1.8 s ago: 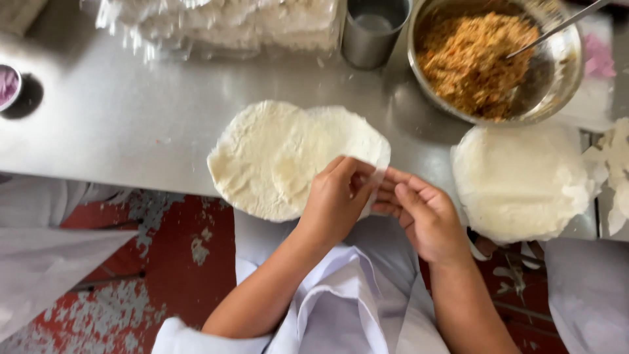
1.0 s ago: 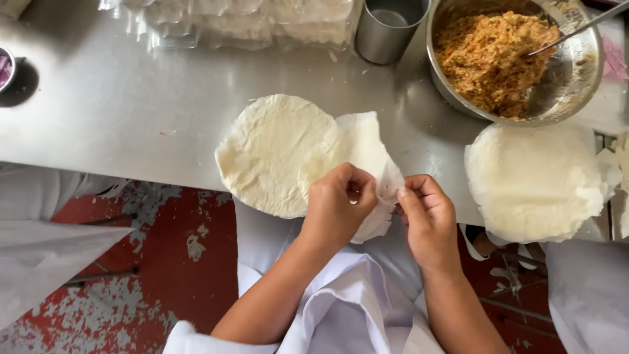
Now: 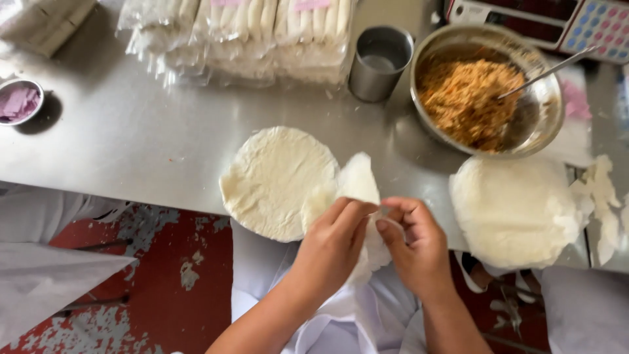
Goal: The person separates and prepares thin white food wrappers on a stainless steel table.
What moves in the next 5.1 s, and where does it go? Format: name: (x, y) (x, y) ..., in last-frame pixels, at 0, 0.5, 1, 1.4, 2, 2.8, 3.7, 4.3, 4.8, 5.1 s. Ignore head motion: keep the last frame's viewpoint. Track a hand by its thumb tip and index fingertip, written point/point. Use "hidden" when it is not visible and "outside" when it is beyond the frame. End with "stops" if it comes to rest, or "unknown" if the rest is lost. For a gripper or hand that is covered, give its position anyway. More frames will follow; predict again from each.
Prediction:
thin white round wrapper: (361, 206) (375, 227) (328, 204) (331, 235) (377, 226) (381, 207) (380, 213) (392, 216) (357, 212) (511, 220)
left hand: (360, 215)/(372, 209) (375, 215)/(375, 204) (347, 205)/(347, 208) (329, 207)/(327, 206) (359, 199)/(358, 193) (366, 191)/(384, 176) (379, 199)/(379, 184) (348, 175)/(346, 187) (340, 203)/(357, 175) (319, 239)/(313, 186)
right hand: (379, 221)/(384, 202) (383, 212)/(374, 208) (369, 212)/(368, 210) (360, 210)/(360, 199) (396, 191)/(390, 193) (430, 194)/(429, 187) (408, 190)/(404, 194) (446, 188)/(432, 206) (381, 204)/(381, 192) (556, 205)/(558, 195)

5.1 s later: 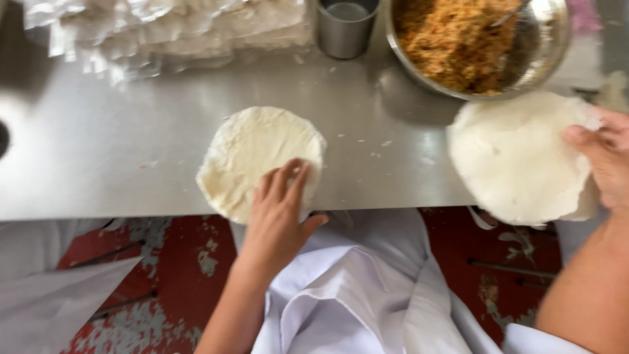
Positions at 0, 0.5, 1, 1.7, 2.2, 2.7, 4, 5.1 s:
stack of thin white round wrappers: (260, 162) (272, 154) (302, 157) (297, 159) (328, 158) (335, 192) (352, 206) (314, 183)
thin white round wrapper: hidden hidden hidden hidden hidden (369, 185) (391, 198) (372, 186)
left hand: (320, 218)/(304, 165) (304, 185)/(303, 192) (338, 153)/(334, 162) (325, 180)/(327, 154) (358, 157)/(352, 164) (325, 173)/(323, 172) (343, 168)/(353, 169) (284, 162)/(283, 167)
right hand: (570, 134)/(571, 122) (337, 166)/(314, 158) (357, 156)/(359, 168) (345, 156)/(349, 155) (373, 161)/(379, 156) (376, 167)/(375, 170) (406, 171)/(406, 170) (380, 153)/(380, 151)

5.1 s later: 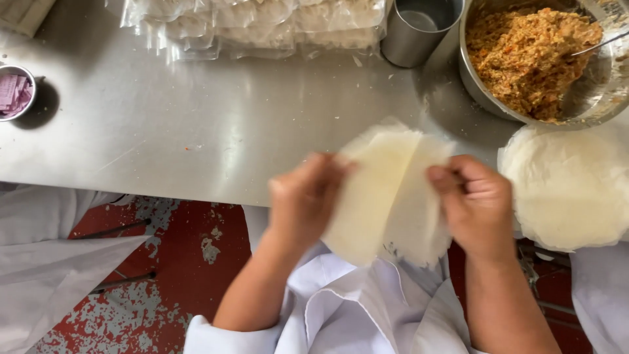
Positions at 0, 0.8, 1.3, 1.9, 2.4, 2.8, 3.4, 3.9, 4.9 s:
stack of thin white round wrappers: (366, 192) (240, 177) (194, 204) (361, 154) (382, 152) (365, 114) (344, 148) (348, 155) (349, 150)
thin white round wrapper: (418, 202) (423, 181) (421, 194) (568, 189) stops
left hand: (344, 168)/(341, 173) (184, 145)/(201, 154) (149, 182)/(155, 171) (345, 165)/(332, 127) (406, 190)/(409, 181) (401, 152)/(401, 125) (395, 202)/(370, 183) (386, 196)/(374, 199) (374, 172)/(379, 165)
right hand: (435, 171)/(435, 169) (382, 194)/(388, 154) (471, 176)/(473, 178) (454, 205)/(434, 175) (447, 203)/(425, 183) (441, 153)/(390, 143) (395, 186)/(388, 187) (392, 197)/(392, 206) (410, 177)/(410, 171)

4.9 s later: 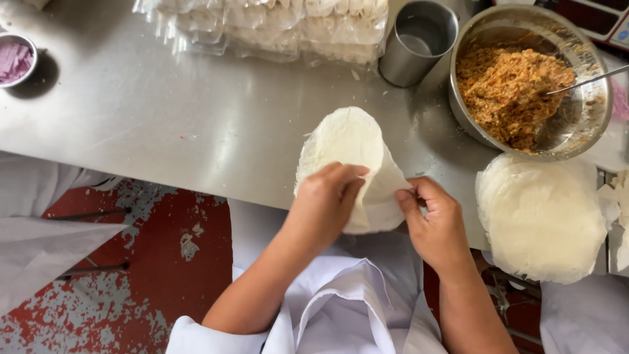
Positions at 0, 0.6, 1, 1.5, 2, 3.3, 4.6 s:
stack of thin white round wrappers: (341, 157) (366, 170) (396, 187) (391, 216) (382, 239) (377, 214) (381, 179)
thin white round wrapper: (387, 195) (412, 207) (436, 222) (426, 233) (409, 242) (419, 230) (435, 189)
left hand: (363, 181)/(369, 175) (388, 182)/(384, 189) (411, 192)/(406, 202) (389, 207)/(396, 187) (368, 207)/(384, 191) (366, 196)/(379, 170) (380, 133)/(361, 143)
right hand: (398, 190)/(397, 184) (424, 188)/(415, 205) (413, 201)/(427, 178) (407, 190)/(415, 174) (407, 178)/(400, 179) (400, 171)/(401, 171) (436, 143)/(435, 135)

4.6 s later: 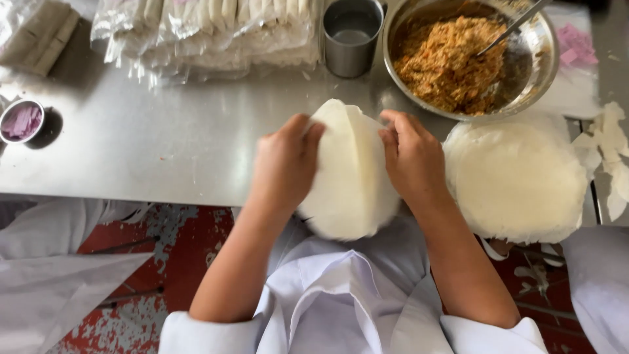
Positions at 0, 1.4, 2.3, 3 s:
stack of thin white round wrappers: (336, 172) (131, 222) (314, 159) (317, 155)
thin white round wrapper: (378, 172) (494, 177) stops
left hand: (323, 130)/(310, 143) (88, 211)/(90, 161) (355, 191)/(351, 187) (354, 198)/(355, 180)
right hand: (381, 131)/(381, 123) (542, 157)/(564, 142) (366, 201)/(355, 186) (363, 200)/(366, 180)

